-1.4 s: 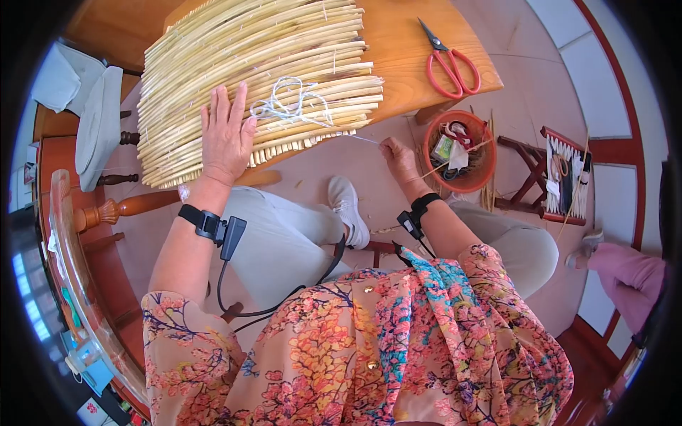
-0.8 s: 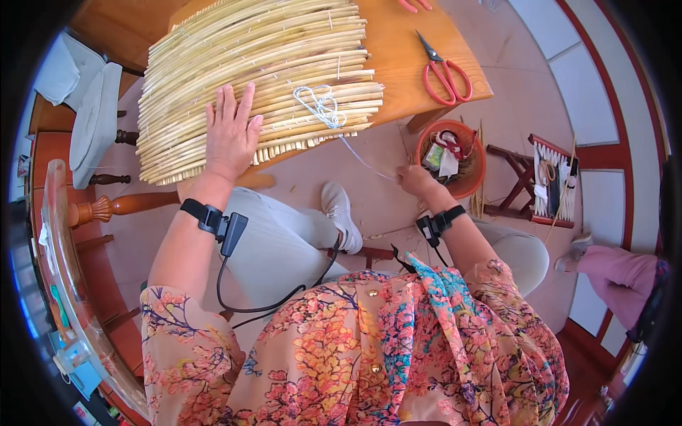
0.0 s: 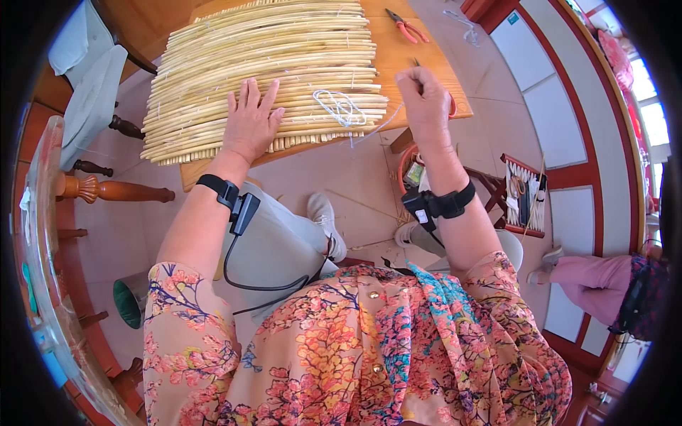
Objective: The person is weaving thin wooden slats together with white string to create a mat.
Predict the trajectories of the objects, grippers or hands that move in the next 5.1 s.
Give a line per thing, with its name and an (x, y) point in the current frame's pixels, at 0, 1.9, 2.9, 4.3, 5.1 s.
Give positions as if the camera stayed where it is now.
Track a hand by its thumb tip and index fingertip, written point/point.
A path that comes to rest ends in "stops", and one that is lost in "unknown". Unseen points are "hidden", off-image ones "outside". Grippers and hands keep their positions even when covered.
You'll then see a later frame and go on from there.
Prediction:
white string: (343, 109) (357, 106) (359, 112) (352, 144) (345, 137)
right hand: (387, 86)/(387, 85) (334, 158)/(334, 155) (344, 175)/(349, 173) (402, 179)/(401, 178) (341, 175)/(340, 174)

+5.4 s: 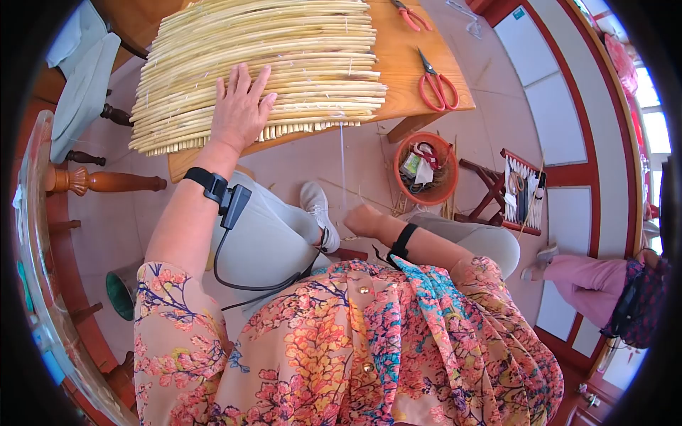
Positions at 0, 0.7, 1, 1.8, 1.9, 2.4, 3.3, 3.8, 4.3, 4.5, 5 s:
white string: (342, 160) (345, 147) (338, 141) (342, 153) (340, 155) (351, 139) (330, 168) (332, 162) (321, 167) stops
left hand: (268, 92)/(265, 64) (269, 93)/(265, 64) (279, 100)/(267, 62) (290, 122)/(270, 66) (290, 121)/(270, 66) stops
right hand: (347, 216)/(348, 215) (370, 153)/(363, 145) (337, 147)/(330, 150) (346, 148)/(344, 141) (345, 147)/(344, 140) (360, 146)/(361, 144) (372, 124)/(371, 118) (366, 119)/(371, 120) (356, 119)/(365, 122) stops

